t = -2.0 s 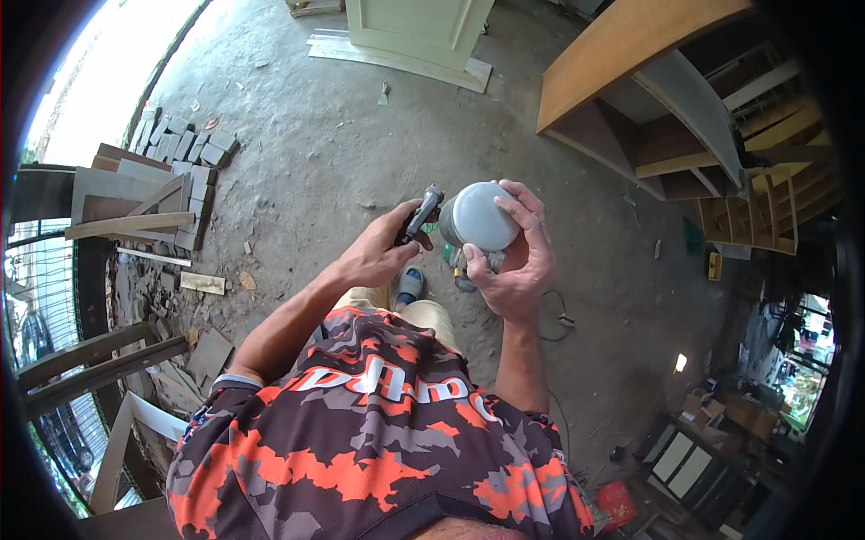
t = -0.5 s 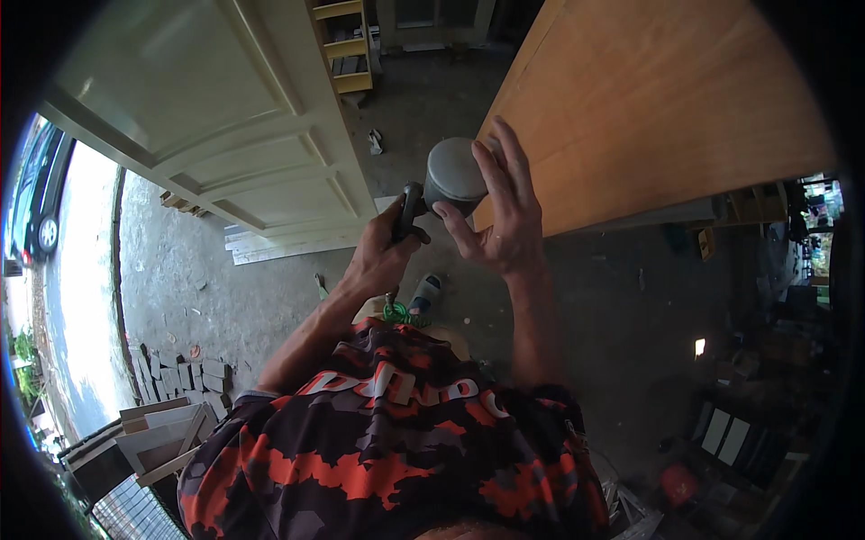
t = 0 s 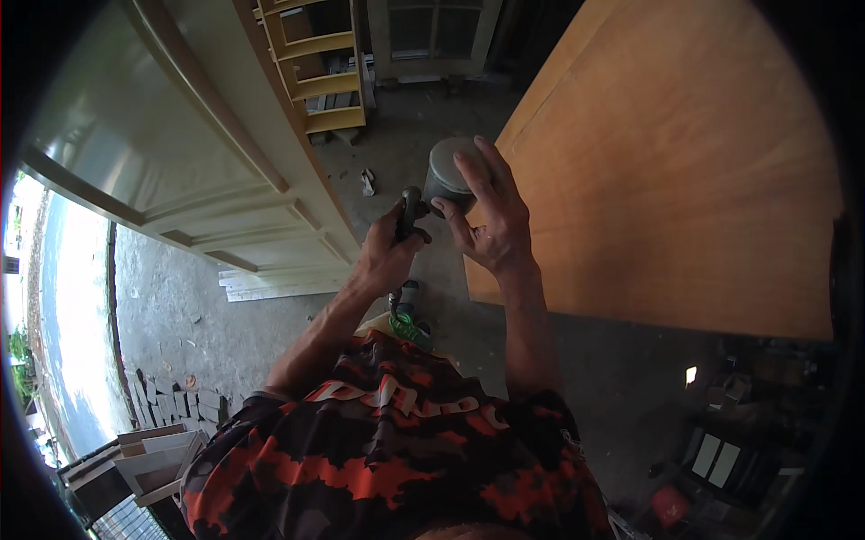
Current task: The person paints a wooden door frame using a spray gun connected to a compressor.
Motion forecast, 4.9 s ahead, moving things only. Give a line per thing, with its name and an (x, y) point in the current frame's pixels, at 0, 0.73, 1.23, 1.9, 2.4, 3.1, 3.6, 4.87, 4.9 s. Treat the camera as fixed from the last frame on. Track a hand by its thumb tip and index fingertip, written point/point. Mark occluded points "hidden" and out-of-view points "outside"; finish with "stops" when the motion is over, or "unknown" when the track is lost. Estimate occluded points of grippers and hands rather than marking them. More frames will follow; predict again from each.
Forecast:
metal spray gun with paint cup: (432, 192) (442, 45) (472, 6) (535, 18) (549, 53) (482, 46) (424, 35) outside outside
green coiled air hose: (404, 327) (450, 149) (490, 79) (520, 109) (463, 112) (484, 71) (482, 59) (457, 59) (458, 58)
left hand: (417, 237)/(422, 204) (451, 71)/(443, 60) (485, 19)/(476, 14) (526, 31)/(532, 34) (526, 54)/(535, 65) (473, 26)/(482, 47) (451, 70)/(446, 96) (429, 84)/(426, 104) (431, 83)/(426, 102)
right hand: (442, 201)/(460, 152) (465, 118)/(489, 74) (479, 115)/(498, 98) (502, 41)/(534, 43) (515, 38)/(535, 49) (494, 40)/(485, 55) (449, 34)/(446, 35) outside outside

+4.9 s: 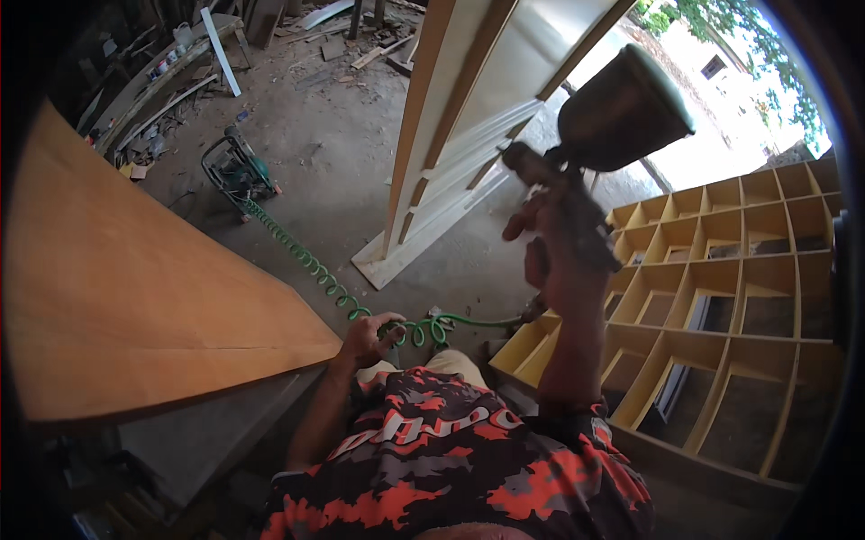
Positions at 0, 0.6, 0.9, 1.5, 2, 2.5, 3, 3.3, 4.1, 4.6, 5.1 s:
metal spray gun with paint cup: (570, 171) (574, 81) (602, 59) (645, 77) (598, 81) (639, 59) (654, 57) (658, 54) (666, 52) stops
green coiled air hose: (365, 317) (361, 286) (370, 271) (381, 272) (390, 278) (438, 249) (479, 232) (506, 221) (567, 201) (577, 180) (578, 179)
left hand: (407, 334)/(401, 324) (400, 316)/(394, 297) (408, 307)/(401, 288) (421, 314)/(411, 285) (420, 319)/(408, 294) (438, 303)/(425, 273) (437, 299)/(420, 284) (440, 292)/(430, 289) (497, 297)/(482, 300) (501, 290)/(487, 289) (497, 284)/(477, 292)
right hand: (542, 201)/(524, 206) (555, 104)/(539, 122) (588, 77)/(578, 105) (626, 78)/(613, 100) (580, 107)/(568, 130) (623, 68)/(617, 103) (645, 63)/(640, 87) (649, 59)/(644, 81) (660, 55)/(658, 73) (664, 53)/(661, 63) (664, 50)/(662, 62)

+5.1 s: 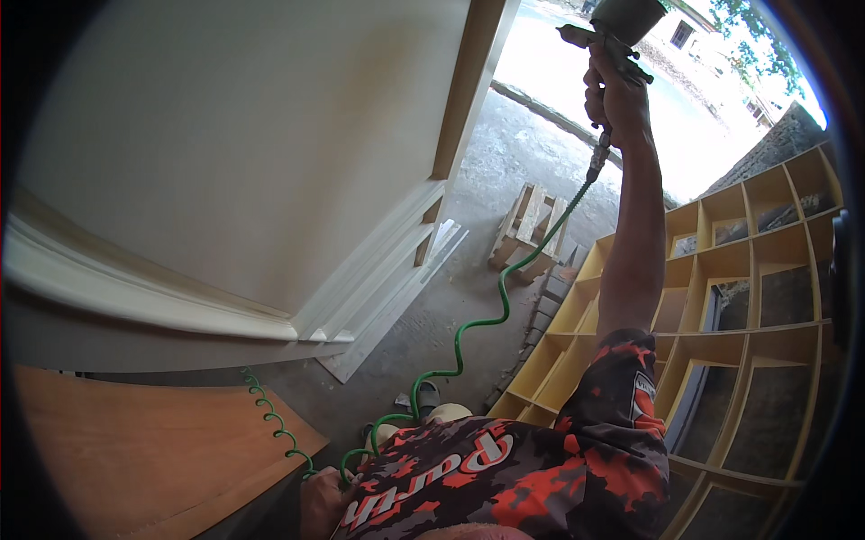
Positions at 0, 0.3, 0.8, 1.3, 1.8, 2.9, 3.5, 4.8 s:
metal spray gun with paint cup: (607, 40) (587, 54) (533, 93) (352, 240) (185, 441) (259, 389) (500, 172) (612, 47)
green coiled air hose: (374, 435) (345, 457) (302, 501) (268, 522) (250, 531) (262, 520) (297, 491) (381, 423)
left hand: (360, 477)/(348, 478) (345, 491)/(335, 494) (321, 508)/(313, 509) (299, 517)/(291, 517) (288, 523)/(280, 522) (299, 517)/(290, 516) (320, 507)/(308, 507) (359, 478)/(343, 484)
right hand: (594, 49)/(595, 75) (571, 69)/(569, 105) (506, 121)/(510, 178) (331, 279)/(367, 331) (203, 447)/(244, 470) (257, 399)/(289, 418) (463, 205)/(471, 250) (597, 46)/(588, 60)

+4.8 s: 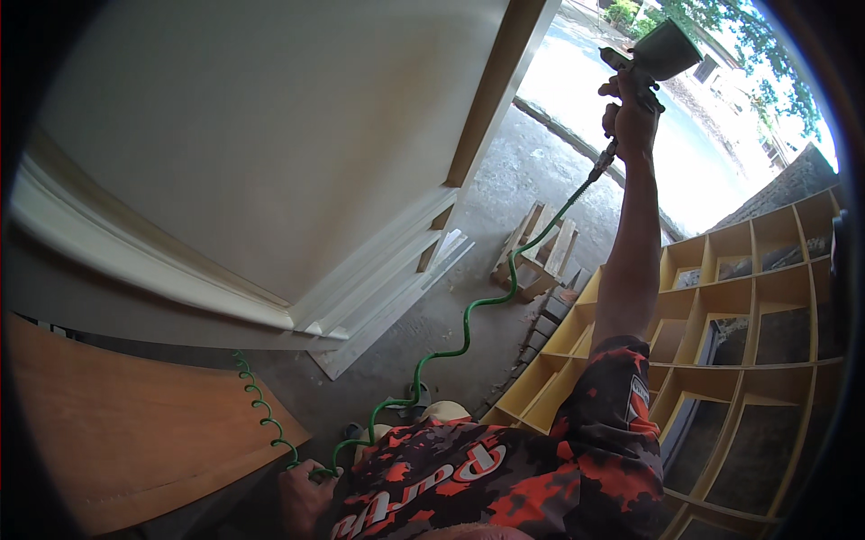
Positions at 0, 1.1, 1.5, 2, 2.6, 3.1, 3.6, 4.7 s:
metal spray gun with paint cup: (638, 72) (526, 91) (382, 157) (164, 350) (137, 368) (332, 190) (531, 88) (614, 52)
green coiled air hose: (373, 418) (272, 484) (242, 500) (228, 507) (227, 495) (234, 485) (272, 460) (367, 407)
left hand: (342, 474)/(324, 479) (288, 497)/(275, 497) (270, 502)/(258, 502) (256, 506)/(245, 506) (252, 500)/(240, 498) (264, 492)/(251, 493) (284, 481)/(270, 483) (331, 466)/(313, 469)
right hand: (624, 70)/(614, 83) (497, 114)/(497, 189) (353, 206)/(377, 263) (175, 378)/(189, 380) (151, 422)/(155, 396) (304, 252)/(322, 284) (495, 127)/(492, 170) (597, 58)/(596, 86)

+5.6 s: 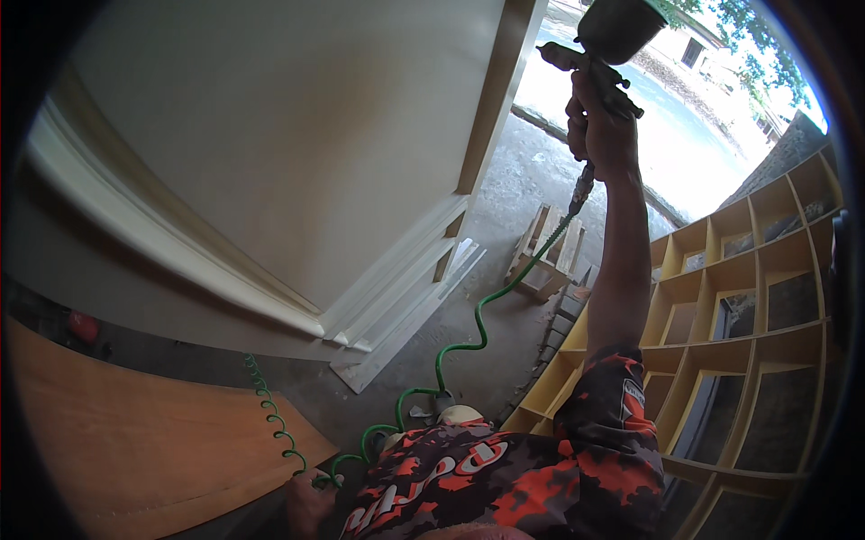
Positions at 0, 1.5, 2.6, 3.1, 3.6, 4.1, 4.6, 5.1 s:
metal spray gun with paint cup: (595, 63) (176, 340) (239, 483) (230, 479) (221, 478) (216, 476) stops
green coiled air hose: (365, 435) (256, 514) (187, 470) (189, 469) (194, 477) stops
left hand: (344, 480)/(326, 483) (280, 509)/(272, 508) (214, 489)/(216, 477) (215, 485)/(216, 474) (210, 486)/(213, 476) (208, 486)/(212, 476) (206, 486)/(211, 473) (206, 483)/(210, 469)
right hand: (576, 75)/(575, 109) (201, 389)/(213, 386) (250, 515)/(226, 495) (244, 514)/(226, 495) stops

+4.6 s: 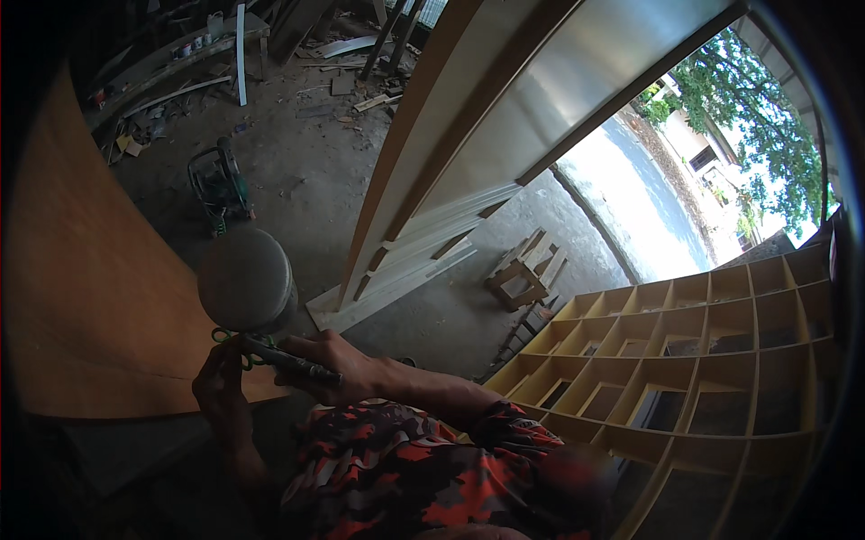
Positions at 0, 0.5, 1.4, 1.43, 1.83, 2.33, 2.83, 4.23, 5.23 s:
metal spray gun with paint cup: (254, 333) (258, 330) (634, 120) (639, 119) (655, 134) (663, 138) (666, 137) (663, 134) (633, 120)
green coiled air hose: (220, 336) (223, 330) (302, 338) (306, 335) (385, 333) (464, 305) (506, 287) (528, 289) (410, 327)
left hand: (232, 348)/(238, 335) (233, 343)/(237, 330) (267, 352)/(260, 324) (270, 352)/(263, 325) (318, 388)/(304, 366) (365, 375)/(350, 371) (395, 368)/(379, 354) (416, 390)/(396, 397) (325, 405)/(305, 406)
right hand: (289, 380)/(283, 365) (293, 377)/(285, 360) (607, 136)/(591, 157) (613, 135)/(597, 158) (635, 145)/(627, 167) (649, 140)/(640, 162) (654, 138)/(646, 154) (652, 134)/(644, 147) (618, 129)/(610, 144)

